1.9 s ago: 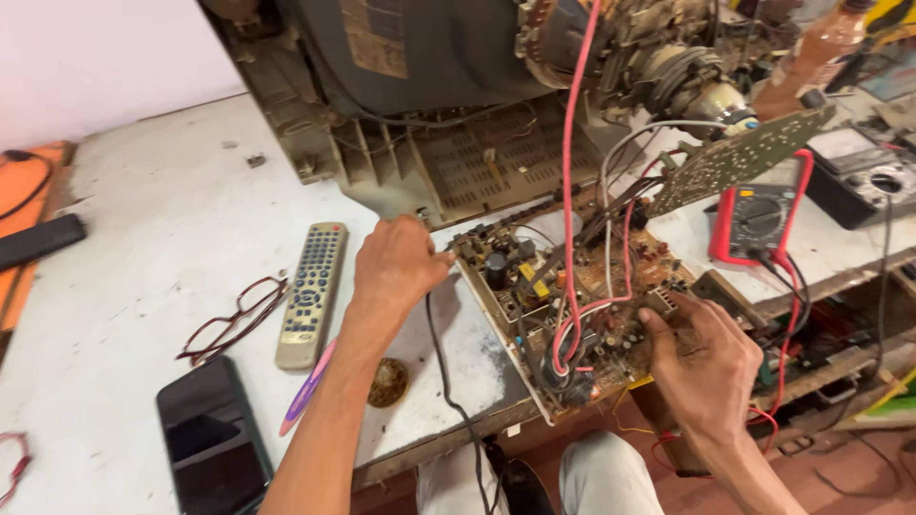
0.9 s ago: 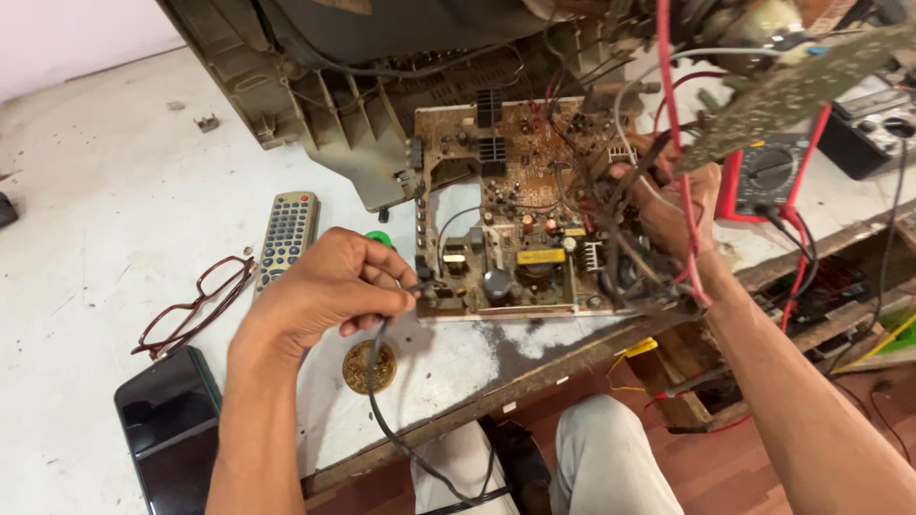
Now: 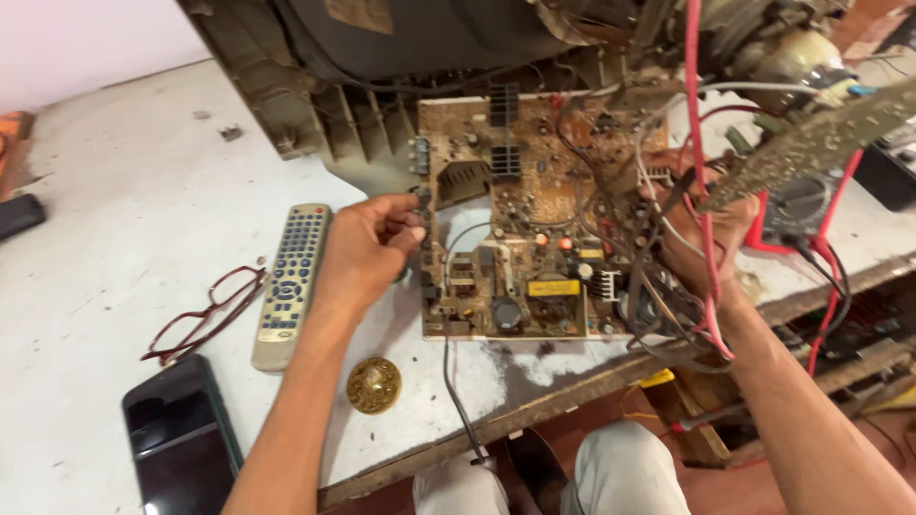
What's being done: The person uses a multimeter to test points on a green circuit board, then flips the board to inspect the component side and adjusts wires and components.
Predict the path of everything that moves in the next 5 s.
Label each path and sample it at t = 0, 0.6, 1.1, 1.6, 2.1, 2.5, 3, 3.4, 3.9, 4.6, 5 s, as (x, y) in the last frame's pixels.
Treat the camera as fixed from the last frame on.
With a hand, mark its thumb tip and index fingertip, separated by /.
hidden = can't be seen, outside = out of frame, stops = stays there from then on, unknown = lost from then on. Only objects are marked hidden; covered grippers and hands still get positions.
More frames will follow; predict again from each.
brown main circuit board: (544, 217) (541, 204) (538, 214) (539, 218) (535, 218) (532, 226) (531, 227) (529, 226) (529, 225) (523, 221) (523, 215)
left hand: (420, 233)/(419, 201) (417, 234)/(415, 196) (417, 241)/(413, 205) (415, 242)/(412, 204) (411, 243)/(409, 206) (408, 251)/(402, 213) (413, 258)/(402, 219) (409, 255)/(401, 217) (410, 248)/(407, 208) (406, 249)/(399, 206) (400, 244)/(391, 200)
right hand: (650, 184)/(657, 173) (651, 174)/(665, 158) (646, 174)/(664, 157) (655, 179)/(657, 166) (637, 177)/(642, 158) (623, 185)/(639, 168) (636, 179)/(658, 180) (652, 179)/(655, 179) (652, 182)/(662, 177) (658, 181)/(664, 177) (670, 194)/(686, 168)

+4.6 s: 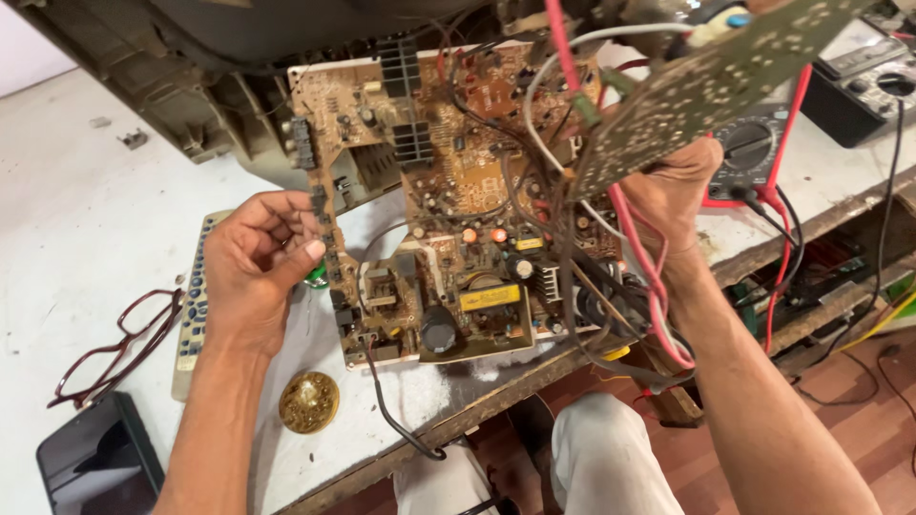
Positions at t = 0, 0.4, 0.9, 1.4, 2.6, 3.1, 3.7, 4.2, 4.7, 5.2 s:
brown main circuit board: (452, 207) (451, 201) (453, 200) (456, 207) (462, 211) (462, 212) (463, 212) (467, 212) (475, 213) (476, 212)
left hand: (328, 252)/(311, 205) (313, 249)/(295, 202) (316, 247)/(298, 198) (317, 255)/(297, 206) (325, 259)/(305, 216) (329, 258)/(306, 214) (331, 258)/(311, 217) (335, 255)/(316, 215) (353, 231)/(333, 189) (486, 233)/(448, 227)
right hand: (595, 147)/(601, 142) (611, 159)/(626, 129) (609, 152)/(625, 139) (625, 149)/(629, 117) (604, 162)/(624, 134) (595, 152)/(617, 128) (595, 151)/(613, 133) (600, 156)/(618, 138) (612, 138)/(616, 145) (609, 139)/(619, 144)

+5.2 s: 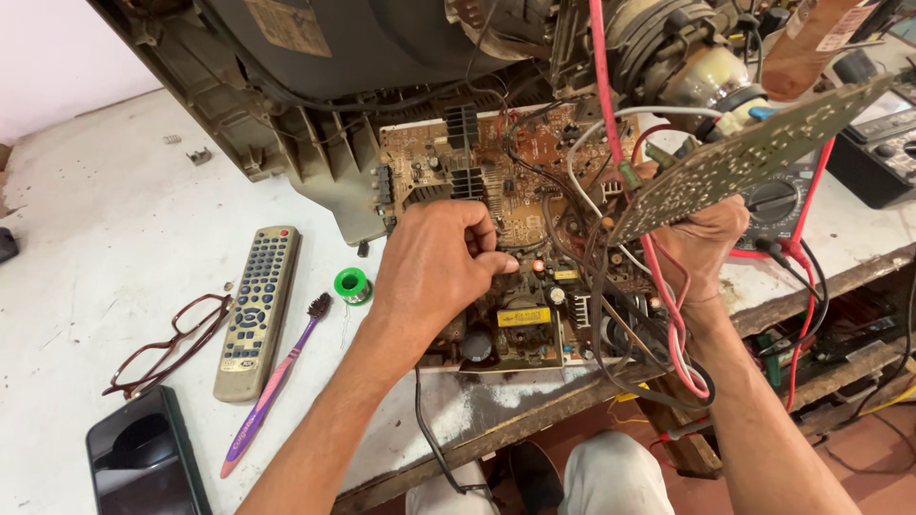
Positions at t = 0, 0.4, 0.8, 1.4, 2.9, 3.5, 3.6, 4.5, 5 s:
brown main circuit board: (505, 243) (505, 243) (507, 242) (507, 245) (507, 238) (504, 241) (504, 240) (515, 254) (519, 262)
left hand: (515, 264)/(479, 256) (512, 270)/(480, 261) (518, 252)/(503, 248) (495, 241)/(497, 233) (382, 218)/(369, 180) (383, 220)/(369, 182) (382, 220)/(368, 182) (392, 226)/(380, 192) (396, 223)/(388, 189)
right hand: (635, 182)/(645, 187) (620, 195)/(641, 175) (625, 189)/(637, 178) (628, 184)/(640, 175) (614, 186)/(629, 170) (609, 187)/(625, 172) (606, 185)/(625, 171) (598, 186)/(603, 166) (605, 191)/(614, 183)

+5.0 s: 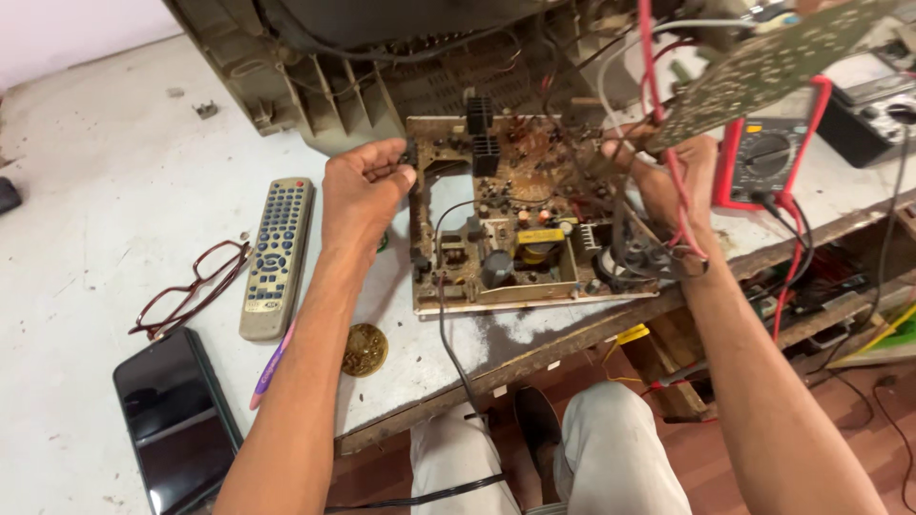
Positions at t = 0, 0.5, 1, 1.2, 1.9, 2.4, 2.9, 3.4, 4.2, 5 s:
brown main circuit board: (530, 212) (531, 219) (573, 254) (573, 254) (573, 254) (573, 254) (558, 232) (590, 227) (537, 174) (530, 204)
black power cord with plug: (458, 369) (458, 369) (458, 369) (474, 386) (559, 427) (454, 467) (420, 410) (426, 407) (457, 302) (548, 367)
left hand: (411, 174)/(402, 142) (417, 175)/(403, 138) (437, 351)/(438, 352) (516, 451)/(483, 421) outside/(494, 445) (521, 500)/(541, 505) (476, 446)/(492, 441) (486, 447)/(502, 445) (500, 343)/(485, 308) (487, 480)/(480, 432)
right hand: (611, 146)/(619, 139) (639, 145)/(642, 152) (802, 254)/(785, 252) (622, 440)/(620, 426) (576, 478)/(563, 470) (679, 386)/(729, 329) (614, 284)/(644, 212) (636, 282)/(677, 231) (477, 257)/(529, 198) (549, 436)/(533, 404)

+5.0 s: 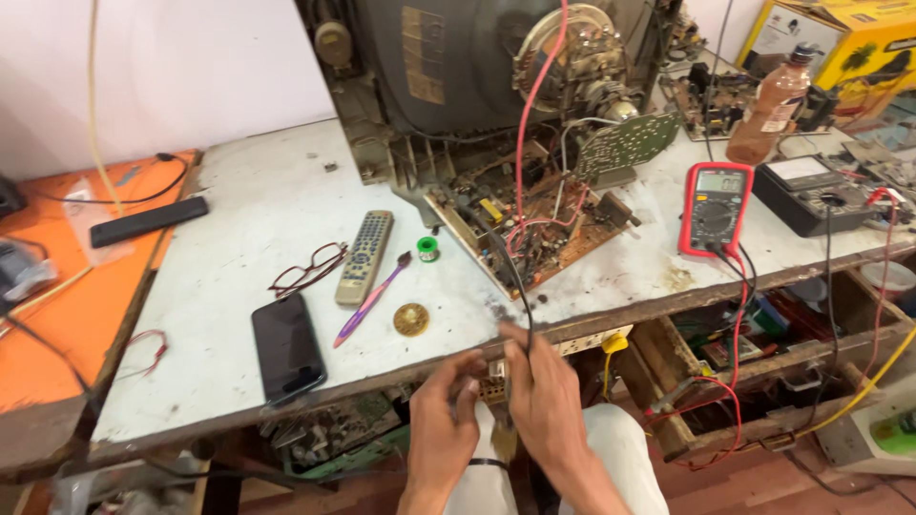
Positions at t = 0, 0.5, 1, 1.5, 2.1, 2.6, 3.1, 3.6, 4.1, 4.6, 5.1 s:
brown main circuit board: (530, 226) (530, 226) (530, 226) (530, 226) (532, 221) (538, 214) (531, 215) (535, 223) (546, 213) (539, 209) (540, 207)
black power cord with plug: (527, 318) (411, 198) (394, 206) (424, 303) stops
grey remote control: (364, 257) (364, 257) (373, 242) (376, 240) (370, 250) stops
pink and purple toothbrush: (372, 299) (372, 299) (395, 259) (388, 259) (364, 292) stops
small round brass tin: (411, 318) (404, 302) (398, 289) (391, 291) (383, 292) stops
left hand: (475, 381)/(476, 349) (404, 304)/(406, 269) (390, 285)/(388, 258) (401, 278)/(402, 266) (481, 252)/(462, 249) (534, 279)/(510, 240) (526, 278)/(503, 238) (525, 267)/(508, 232) (522, 260)/(502, 221) stops
right hand: (517, 349)/(510, 332) (426, 235)/(439, 203) (414, 232)/(403, 218) (538, 306)/(531, 306) (567, 219)/(585, 207) (573, 220)/(582, 206) (572, 214)/(582, 207) (618, 222)/(620, 206) (626, 228)/(630, 208) (623, 219)/(625, 206) (600, 225)/(590, 221)

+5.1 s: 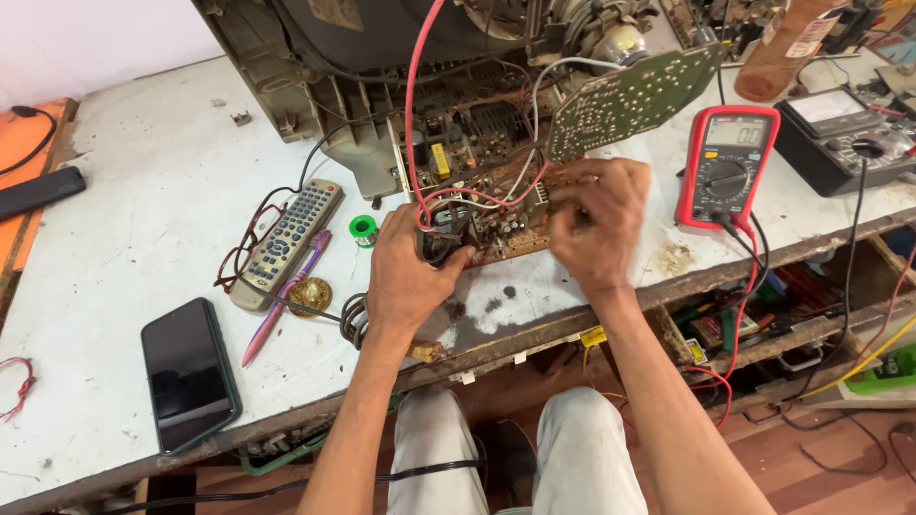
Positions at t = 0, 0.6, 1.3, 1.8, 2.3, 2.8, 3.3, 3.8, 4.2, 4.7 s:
right hand: (572, 200)/(560, 196) (524, 229)/(511, 209) (521, 220)/(501, 208) (507, 228)/(498, 213) (498, 235)/(497, 214) (512, 223)/(504, 202) (522, 209)/(515, 192) (525, 203)/(516, 181) (527, 203)/(516, 180) (529, 203)/(524, 180)

